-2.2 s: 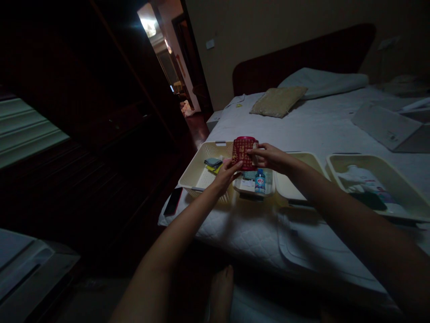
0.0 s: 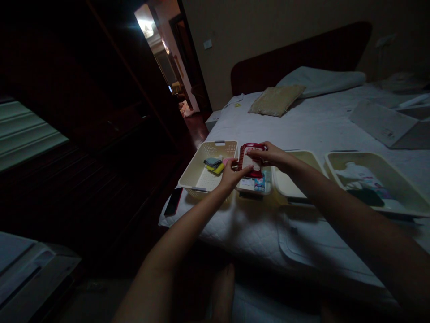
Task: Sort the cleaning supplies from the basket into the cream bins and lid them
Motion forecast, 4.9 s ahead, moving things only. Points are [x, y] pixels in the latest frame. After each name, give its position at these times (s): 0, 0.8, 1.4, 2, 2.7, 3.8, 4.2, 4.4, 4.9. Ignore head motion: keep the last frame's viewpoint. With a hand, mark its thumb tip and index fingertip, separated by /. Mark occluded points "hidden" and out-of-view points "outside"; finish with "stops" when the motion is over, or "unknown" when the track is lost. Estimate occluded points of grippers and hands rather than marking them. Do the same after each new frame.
red patterned jar with red lid: [251, 160] [238, 158] [242, 160] [250, 162] [240, 159] [251, 158] [249, 161] [247, 161] [243, 159]
left hand: [252, 166]/[242, 160] [226, 157]/[234, 158] [231, 159]/[238, 161] [248, 162]/[249, 160] [233, 158]/[237, 157] [258, 169]/[243, 159] [257, 171]/[240, 162] [253, 168]/[239, 162] [239, 160]/[242, 160]
right hand: [245, 153]/[249, 155] [248, 147]/[247, 151] [247, 148]/[246, 152] [247, 152]/[245, 154] [255, 145]/[255, 148] [248, 149]/[256, 146] [242, 158]/[251, 147] [244, 152]/[252, 147] [250, 147]/[252, 150]

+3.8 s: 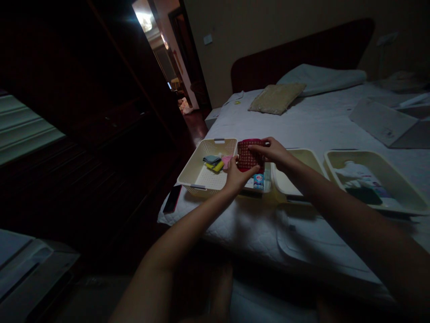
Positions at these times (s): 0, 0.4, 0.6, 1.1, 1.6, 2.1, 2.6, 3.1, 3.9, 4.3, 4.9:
left hand: [258, 167]/[242, 156] [257, 168]/[240, 159] [253, 165]/[239, 159] [239, 157]/[242, 157] [244, 158]/[250, 157] [249, 159]/[247, 158] [249, 162]/[247, 160] [244, 161]/[245, 160] [231, 157]/[243, 154] [238, 158]/[248, 159] [256, 163]/[250, 159]
right hand: [248, 147]/[257, 143] [242, 155]/[251, 144] [244, 149]/[252, 144] [250, 144]/[252, 147] [250, 144]/[249, 148] [252, 144]/[257, 142] [252, 144]/[255, 144] [255, 142]/[255, 145] [251, 143]/[249, 149] [251, 141]/[251, 150] [250, 147]/[259, 144]

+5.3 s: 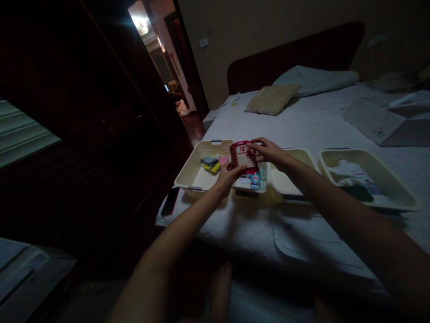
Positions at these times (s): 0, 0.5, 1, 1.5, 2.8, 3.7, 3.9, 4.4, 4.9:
red patterned jar with red lid: [244, 157] [244, 158] [245, 158] [249, 158] [298, 164] [290, 167] [290, 167] [294, 167] [294, 167]
left hand: [247, 165]/[243, 160] [245, 167]/[242, 162] [245, 167]/[243, 164] [250, 166]/[247, 162] [301, 192]/[293, 196] [301, 192]/[294, 196] [300, 192]/[292, 196] [267, 164]/[266, 167] [221, 166]/[220, 158]
right hand: [246, 145]/[249, 144] [249, 147]/[249, 148] [249, 147]/[249, 148] [251, 147]/[251, 149] [292, 166]/[299, 151] [285, 169]/[293, 157] [285, 169]/[293, 156] [277, 157]/[276, 152] [235, 167]/[233, 163]

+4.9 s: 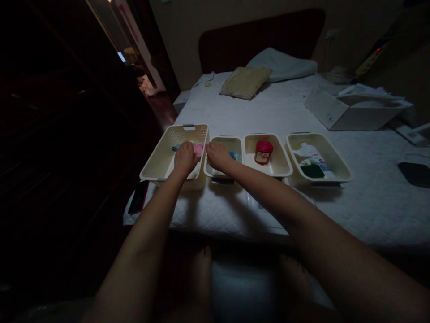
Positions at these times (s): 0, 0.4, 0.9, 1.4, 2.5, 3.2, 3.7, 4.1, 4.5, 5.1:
left hand: [194, 154]/[192, 145] [175, 164]/[173, 158] [179, 163]/[177, 158] [179, 158]/[177, 155] [178, 164]/[175, 161] [178, 165]/[175, 162] [178, 165]/[175, 162] [177, 164]/[175, 162] [175, 159]/[174, 158] [168, 152]/[166, 150]
right hand: [209, 154]/[207, 150] [193, 159]/[192, 153] [191, 160]/[187, 157] [190, 156]/[190, 151] [185, 152]/[187, 153] [186, 154]/[187, 156] [184, 153]/[186, 154] [185, 152]/[184, 154] [182, 145]/[181, 146] [163, 110]/[160, 111]

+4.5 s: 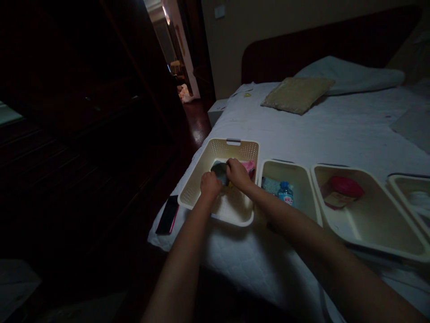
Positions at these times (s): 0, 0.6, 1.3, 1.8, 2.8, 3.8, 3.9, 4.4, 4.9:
gray-green cleaning cloth: [220, 172] [224, 163] [283, 163] [340, 171] [399, 181] [349, 174] [345, 174] [357, 195] [357, 196]
right hand: [229, 165]/[226, 165] [232, 128]/[225, 128] [370, 111]/[362, 113] outside/[428, 123] outside outside [424, 130]/outside [416, 139]/[412, 146] [406, 146]/[393, 148]

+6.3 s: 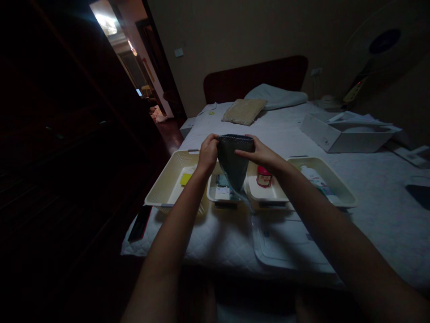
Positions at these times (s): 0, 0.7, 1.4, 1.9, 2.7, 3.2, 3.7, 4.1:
gray-green cleaning cloth: [234, 161] [246, 160] [243, 156] [236, 157] [233, 162] [243, 158] [235, 159] [235, 159]
left hand: [217, 143]/[220, 143] [230, 143]/[228, 143] [229, 148]/[227, 156] [222, 141]/[224, 147] [216, 139]/[216, 148] [232, 155]/[229, 151] [221, 145]/[215, 146] [222, 144]/[218, 141]
right hand: [233, 152]/[239, 137] [257, 126]/[256, 128] [266, 123]/[264, 129] [247, 137]/[250, 145] [246, 145]/[249, 139] [254, 140]/[250, 135] [246, 146]/[247, 140] [245, 143]/[248, 145]

